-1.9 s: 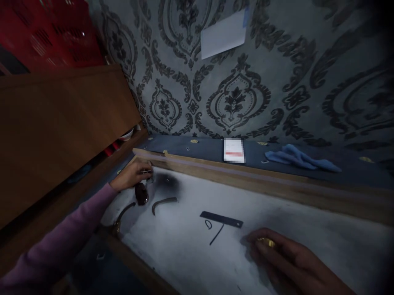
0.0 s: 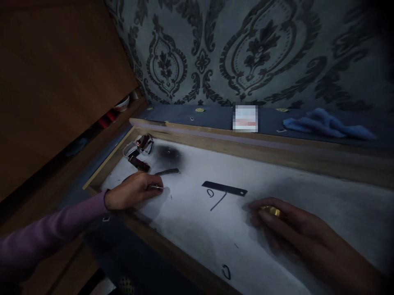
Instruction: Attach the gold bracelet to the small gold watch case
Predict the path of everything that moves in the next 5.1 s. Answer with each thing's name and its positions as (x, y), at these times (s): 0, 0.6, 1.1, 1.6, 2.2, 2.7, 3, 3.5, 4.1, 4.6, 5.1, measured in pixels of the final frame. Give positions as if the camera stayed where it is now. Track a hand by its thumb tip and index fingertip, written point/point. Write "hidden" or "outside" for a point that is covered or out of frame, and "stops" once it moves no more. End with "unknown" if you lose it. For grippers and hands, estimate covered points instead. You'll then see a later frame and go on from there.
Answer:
small gold watch case: (271, 211) (265, 215) (260, 214) (266, 220) (263, 223) (256, 225) (254, 226) (251, 225) (253, 225) stops
thin silver metal tool: (158, 188) (172, 196) (172, 191) (192, 195) (229, 203) (233, 208) (235, 210) stops
left hand: (162, 190)/(161, 194) (171, 194)/(167, 200) (173, 194)/(170, 200) (167, 197)/(175, 205) (248, 223)/(232, 217) (259, 233)/(237, 225) (254, 233)/(238, 230) (257, 232)/(237, 230) (257, 225)/(234, 217) (261, 231)/(237, 221) (262, 233)/(236, 222)
right hand: (256, 210)/(248, 208) (255, 212)/(252, 218) (252, 214)/(250, 215) (256, 215)/(255, 221) (256, 218)/(252, 221) (254, 216)/(248, 223) (250, 215)/(245, 223) (247, 212)/(244, 221) (248, 211)/(247, 220) stops

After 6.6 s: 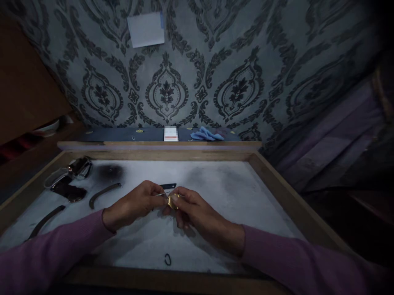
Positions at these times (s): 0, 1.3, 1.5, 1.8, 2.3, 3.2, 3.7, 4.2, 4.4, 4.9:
small gold watch case: (172, 201) (172, 205) (172, 205) (172, 205) (171, 208) (173, 208) (170, 210) stops
thin silver metal tool: (161, 194) (161, 198) (161, 198) (161, 198) (161, 200) (163, 197) (127, 199) (107, 234) (108, 241) (107, 239)
left hand: (175, 201)/(164, 208) (176, 206)/(164, 209) (175, 206)/(164, 209) (174, 206)/(164, 211) (172, 206)/(166, 214) (175, 209)/(166, 212) (139, 209)/(135, 212) (110, 235)/(105, 245) (108, 241)/(97, 252) (100, 241)/(103, 246)
right hand: (167, 193)/(170, 201) (169, 200)/(171, 206) (168, 200)/(171, 207) (168, 199)/(171, 207) (165, 204)/(169, 210) (165, 199)/(169, 207) (164, 202)/(169, 210) stops

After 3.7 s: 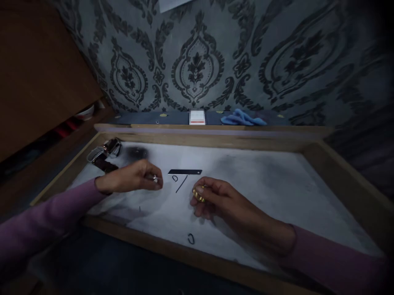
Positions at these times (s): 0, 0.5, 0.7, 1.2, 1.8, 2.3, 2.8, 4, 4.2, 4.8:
thin silver metal tool: (155, 179) (137, 206) (138, 212) (137, 210) (183, 180) (184, 180) (185, 178) (183, 187) (184, 183) (184, 183)
left hand: (166, 189)/(162, 191) (140, 207)/(136, 214) (138, 212)/(130, 219) (132, 210)/(134, 215) (194, 192)/(185, 193) (195, 192)/(188, 193) (198, 185)/(190, 192) (199, 199)/(190, 200) (199, 196)/(192, 199) (202, 197)/(190, 198)

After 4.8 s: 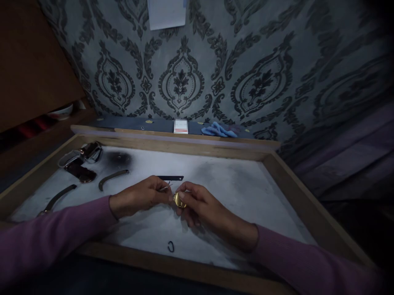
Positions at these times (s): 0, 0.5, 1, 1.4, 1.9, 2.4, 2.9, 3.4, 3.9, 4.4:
small gold watch case: (180, 200) (179, 201) (178, 200) (178, 203) (178, 199) (178, 199) (178, 198) (177, 202) (181, 194) (180, 191)
thin silver metal tool: (165, 188) (165, 189) (166, 187) (167, 186) (167, 186) (169, 188) (170, 188) (169, 184) (167, 182) (169, 179)
left hand: (181, 202)/(170, 203) (179, 201)/(170, 205) (175, 197)/(170, 203) (176, 192)/(171, 201) (173, 190)/(170, 200) (174, 191)/(170, 201) (174, 191)/(171, 201) (173, 190)/(172, 198) (174, 185)/(170, 193) (174, 184)/(168, 191)
right hand: (175, 191)/(176, 197) (173, 192)/(177, 198) (172, 192)/(175, 199) (171, 193)/(175, 197) (173, 190)/(171, 197) (173, 188)/(171, 196) (173, 189)/(172, 196) (173, 189)/(175, 198) (178, 187)/(176, 192) (178, 187)/(179, 189)

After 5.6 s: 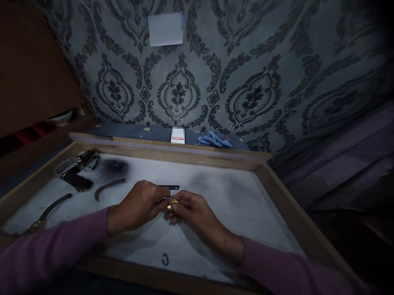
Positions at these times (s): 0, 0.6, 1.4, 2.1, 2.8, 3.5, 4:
small gold watch case: (172, 206) (171, 207) (170, 209) (171, 210) (171, 214) (172, 211) (173, 210)
left hand: (169, 200)/(164, 209) (169, 200)/(164, 210) (169, 201)/(162, 211) (169, 202)/(164, 212) (173, 208)/(164, 208) (170, 203)/(166, 211) (173, 202)/(165, 212)

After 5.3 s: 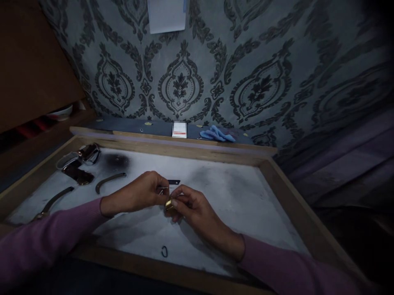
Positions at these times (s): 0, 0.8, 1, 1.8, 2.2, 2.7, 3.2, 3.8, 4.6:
left hand: (169, 199)/(164, 205) (171, 198)/(167, 204) (170, 197)/(166, 202) (170, 196)/(166, 200) (170, 196)/(167, 200) (169, 195)/(166, 200) (173, 195)/(167, 201) (173, 194)/(167, 201) (174, 197)/(171, 199)

